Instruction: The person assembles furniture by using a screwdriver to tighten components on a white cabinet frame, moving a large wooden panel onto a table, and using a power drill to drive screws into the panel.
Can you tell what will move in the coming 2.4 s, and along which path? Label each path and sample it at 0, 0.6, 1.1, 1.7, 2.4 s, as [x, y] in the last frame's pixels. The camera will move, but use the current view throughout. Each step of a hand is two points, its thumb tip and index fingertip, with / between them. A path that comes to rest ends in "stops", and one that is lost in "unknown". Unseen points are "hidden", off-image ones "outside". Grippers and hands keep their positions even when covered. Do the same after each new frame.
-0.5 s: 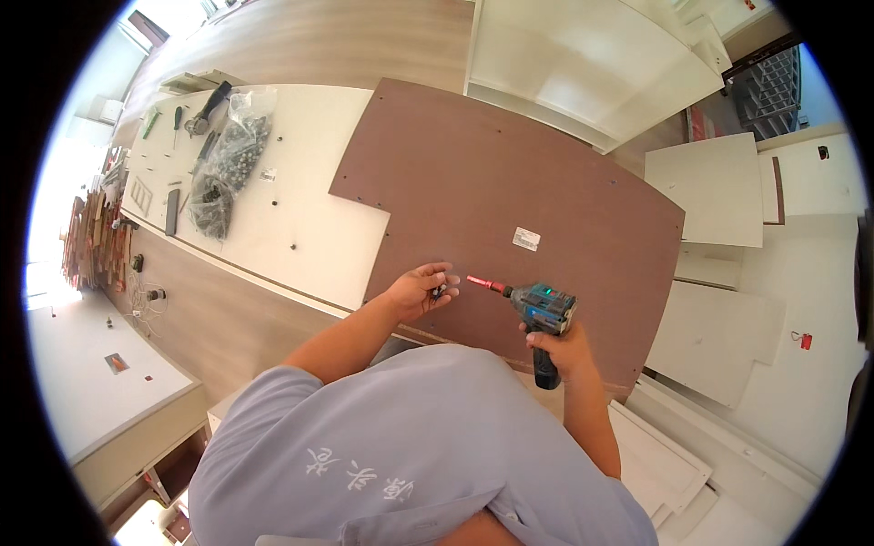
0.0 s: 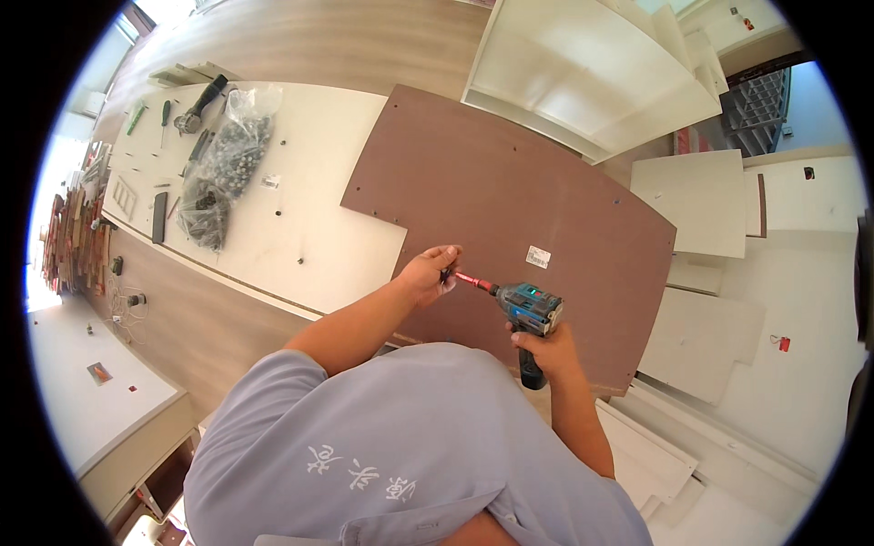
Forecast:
blue and black cordless drill: [530, 310] [526, 287] [551, 194] [556, 137] [554, 136]
small metal screw: [455, 272] [454, 271] [499, 167] [510, 146] hidden
left hand: [451, 247]/[458, 253] [465, 246]/[471, 275] [456, 284]/[464, 281] [456, 287]/[468, 284] [451, 293]/[464, 284]
right hand: [516, 337]/[517, 319] [519, 314]/[517, 296] [537, 210]/[544, 204] [558, 163]/[560, 156] [554, 162]/[558, 161]

